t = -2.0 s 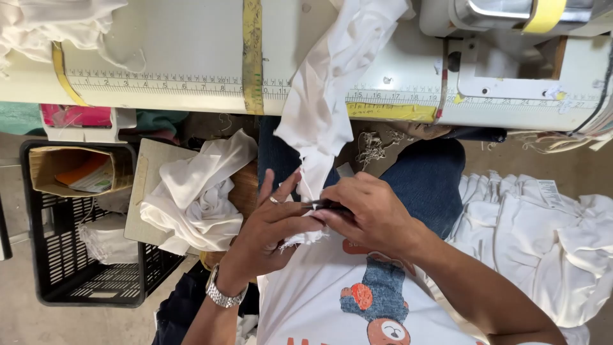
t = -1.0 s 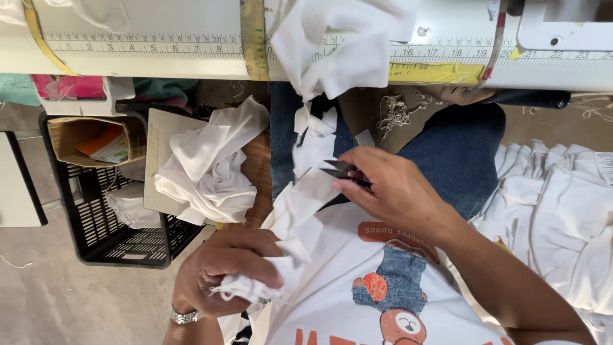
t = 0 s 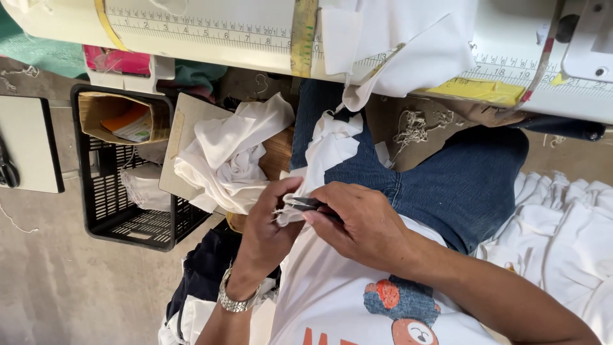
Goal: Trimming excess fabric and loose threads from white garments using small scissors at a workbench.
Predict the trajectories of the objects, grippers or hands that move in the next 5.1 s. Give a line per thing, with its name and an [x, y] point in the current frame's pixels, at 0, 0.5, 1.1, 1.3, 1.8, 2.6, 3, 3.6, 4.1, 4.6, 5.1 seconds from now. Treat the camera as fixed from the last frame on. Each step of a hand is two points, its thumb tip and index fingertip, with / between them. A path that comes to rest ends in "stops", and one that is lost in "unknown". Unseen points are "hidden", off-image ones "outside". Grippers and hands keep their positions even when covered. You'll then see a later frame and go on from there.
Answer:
small black thread snips: [308, 203] [314, 198] [341, 166] [311, 200] [324, 204] [346, 176] [372, 176] [354, 164] [357, 166] [373, 164] [407, 142]
bunch of white fabric pieces: [292, 203] [275, 205] [267, 230] [278, 234] [298, 218] [314, 197] [332, 188] [325, 188] [323, 189] [323, 200] outside
left hand: [303, 210]/[295, 177] [275, 215]/[265, 199] [255, 261]/[269, 238] [258, 240]/[280, 242] [298, 233]/[297, 177] [310, 228]/[321, 212] [333, 212]/[348, 194] [323, 223]/[336, 207] [319, 227]/[334, 207] [314, 228]/[329, 207] outside
right hand: [309, 212]/[308, 203] [319, 206]/[324, 199] [347, 176]/[360, 169] [318, 205]/[331, 199] [319, 211]/[329, 203] [345, 184]/[355, 178] [373, 184]/[375, 180] [357, 173]/[361, 167] [353, 171]/[358, 167] [369, 164]/[379, 176] [400, 147]/[406, 146]

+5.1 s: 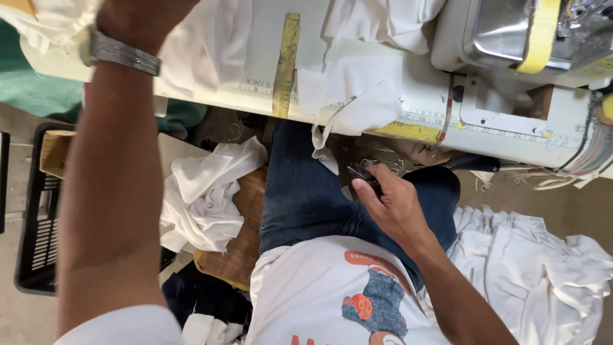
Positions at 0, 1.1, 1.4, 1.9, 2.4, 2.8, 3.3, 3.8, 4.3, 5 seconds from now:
small black thread snips: [364, 176] [333, 193] [336, 201] [365, 153] [363, 165] [384, 141] [383, 177] [404, 82] [411, 111] [441, 150]
bunch of white fabric pieces: [203, 43] [219, 22] stops
bunch of white fabric pieces: hidden [334, 221] [321, 195] [333, 181] [357, 144] [341, 165] [376, 164] [368, 164] [381, 127] [403, 155]
chain of white fabric pieces: [359, 81] [351, 98] [351, 93] [353, 92] outside stops
left hand: [229, 33]/[231, 0] [335, 213]/[336, 209] [326, 211]/[315, 173] [337, 198]/[338, 186] [352, 153]/[365, 119] [346, 181]/[349, 169] [378, 160]/[393, 134] [376, 168]/[380, 149] [390, 135]/[399, 119] [399, 177]/[413, 158]
right hand: [359, 180]/[364, 180] [336, 197]/[339, 189] [336, 203]/[336, 195] [365, 157]/[372, 149] [364, 169]/[365, 164] [380, 146]/[389, 136] [385, 182]/[380, 172] [410, 91]/[420, 89] [408, 115]/[413, 104] [446, 158]/[441, 147]

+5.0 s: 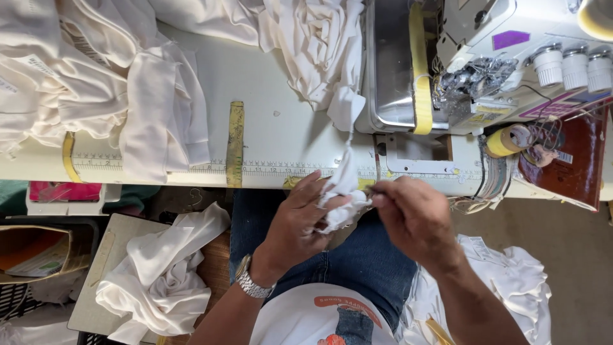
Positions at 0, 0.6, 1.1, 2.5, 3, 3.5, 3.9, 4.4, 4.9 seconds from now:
small black thread snips: [370, 192] [365, 160] [378, 183] [345, 173] [345, 192] [350, 183] [348, 180] [358, 171] [342, 199]
bunch of white fabric pieces: [342, 199] [293, 215] [159, 112] stops
bunch of white fabric pieces: hidden hidden hidden [318, 201] [324, 207] [329, 179] [326, 207] [326, 193] [335, 189]
left hand: [343, 219]/[349, 202] [290, 224]/[293, 198] [319, 118]/[311, 106] [306, 218]/[324, 210] [313, 222]/[322, 214] [320, 182]/[332, 166] [320, 223]/[329, 211] [322, 199]/[322, 198] [334, 190]/[344, 173]
right hand: [374, 197]/[370, 189] [365, 167]/[367, 165] [369, 188]/[370, 184] [340, 181]/[351, 175] [341, 200]/[349, 191] [352, 187]/[351, 181] [342, 183]/[347, 176] [354, 174]/[358, 172] [346, 203]/[342, 196]

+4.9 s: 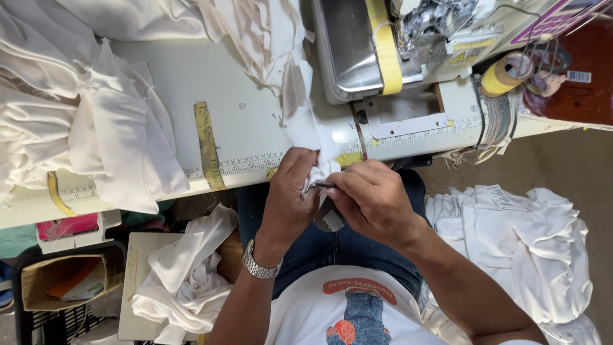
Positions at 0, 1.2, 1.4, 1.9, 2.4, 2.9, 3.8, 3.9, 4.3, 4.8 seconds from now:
small black thread snips: [326, 185] [332, 151] [328, 162] [332, 175] [336, 148] [337, 171] [352, 142] [337, 144] [355, 159] [299, 111]
bunch of white fabric pieces: [320, 174] [302, 198] [312, 212] [310, 202] [309, 194] [321, 182] [314, 178] [318, 187] [289, 215] [129, 138]
left hand: [319, 176]/[325, 156] [307, 206]/[312, 187] [313, 221]/[318, 202] [316, 213]/[302, 168] [311, 205]/[318, 185] [321, 187]/[323, 154] [311, 199]/[314, 176] [319, 209]/[320, 191] [283, 229]/[294, 231] [205, 117]/[208, 103]
right hand: [329, 189]/[325, 182] [329, 155]/[334, 151] [323, 166]/[327, 158] [329, 179]/[330, 170] [332, 153]/[337, 148] [338, 177]/[335, 172] [347, 149]/[355, 142] [334, 147]/[340, 143] [352, 164]/[355, 163] [305, 119]/[310, 86]

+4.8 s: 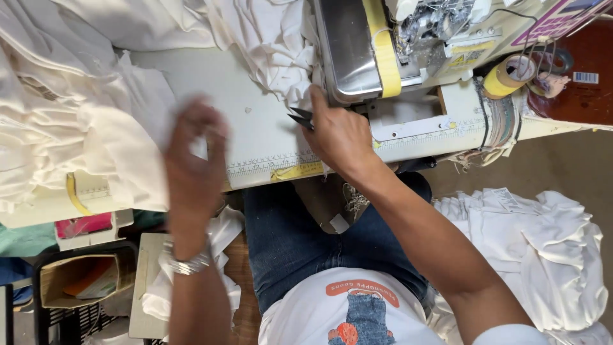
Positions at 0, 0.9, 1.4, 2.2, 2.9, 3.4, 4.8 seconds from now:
small black thread snips: [303, 118] [334, 187] [334, 200] [347, 171] [328, 178] [323, 187] [321, 151]
bunch of white fabric pieces: hidden [320, 216] [320, 195] [323, 182] [333, 223] [333, 236] [310, 193]
left hand: [213, 124]/[215, 111] [321, 210]/[332, 198] [322, 195]/[325, 176] [318, 184]/[321, 169] [325, 228]/[337, 217] [310, 249]/[333, 229] [300, 212]/[314, 196]
right hand: [309, 126]/[313, 94] [336, 194]/[335, 182] [337, 203]/[332, 197] [352, 176]/[351, 170] [329, 183]/[330, 174] [320, 193]/[324, 185] [324, 155]/[327, 147]

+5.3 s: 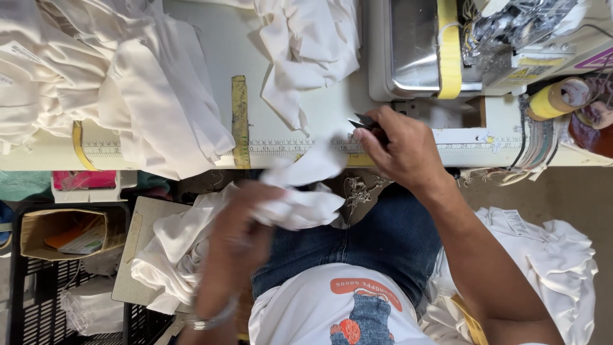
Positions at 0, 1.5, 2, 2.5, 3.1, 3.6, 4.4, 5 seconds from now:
small black thread snips: [368, 126] [321, 189] [322, 146] [387, 193] [291, 214] [306, 210] [327, 134] [353, 174]
bunch of white fabric pieces: [299, 192] [162, 107] [162, 107] [162, 107] [162, 107] [162, 107] [162, 107] hidden
bunch of white fabric pieces: hidden [315, 217] [310, 191] [297, 199] [285, 241] [305, 227] [259, 203] [149, 105]
chain of white fabric pieces: [308, 48] [308, 48] [308, 48] [308, 48] [308, 48] [308, 48] [308, 48] [319, 114]
left hand: [268, 211]/[279, 195] [309, 214]/[308, 200] [310, 203]/[314, 189] [275, 203]/[277, 193] [275, 244]/[287, 233] [309, 224]/[310, 217] [236, 195]/[229, 192] [302, 180]/[314, 169]
right hand: [358, 132]/[374, 125] [318, 196]/[318, 183] [315, 156]/[317, 134] [386, 206]/[390, 192] [299, 223]/[302, 213] [313, 217]/[314, 210] [326, 142]/[333, 135] [343, 191]/[352, 184]

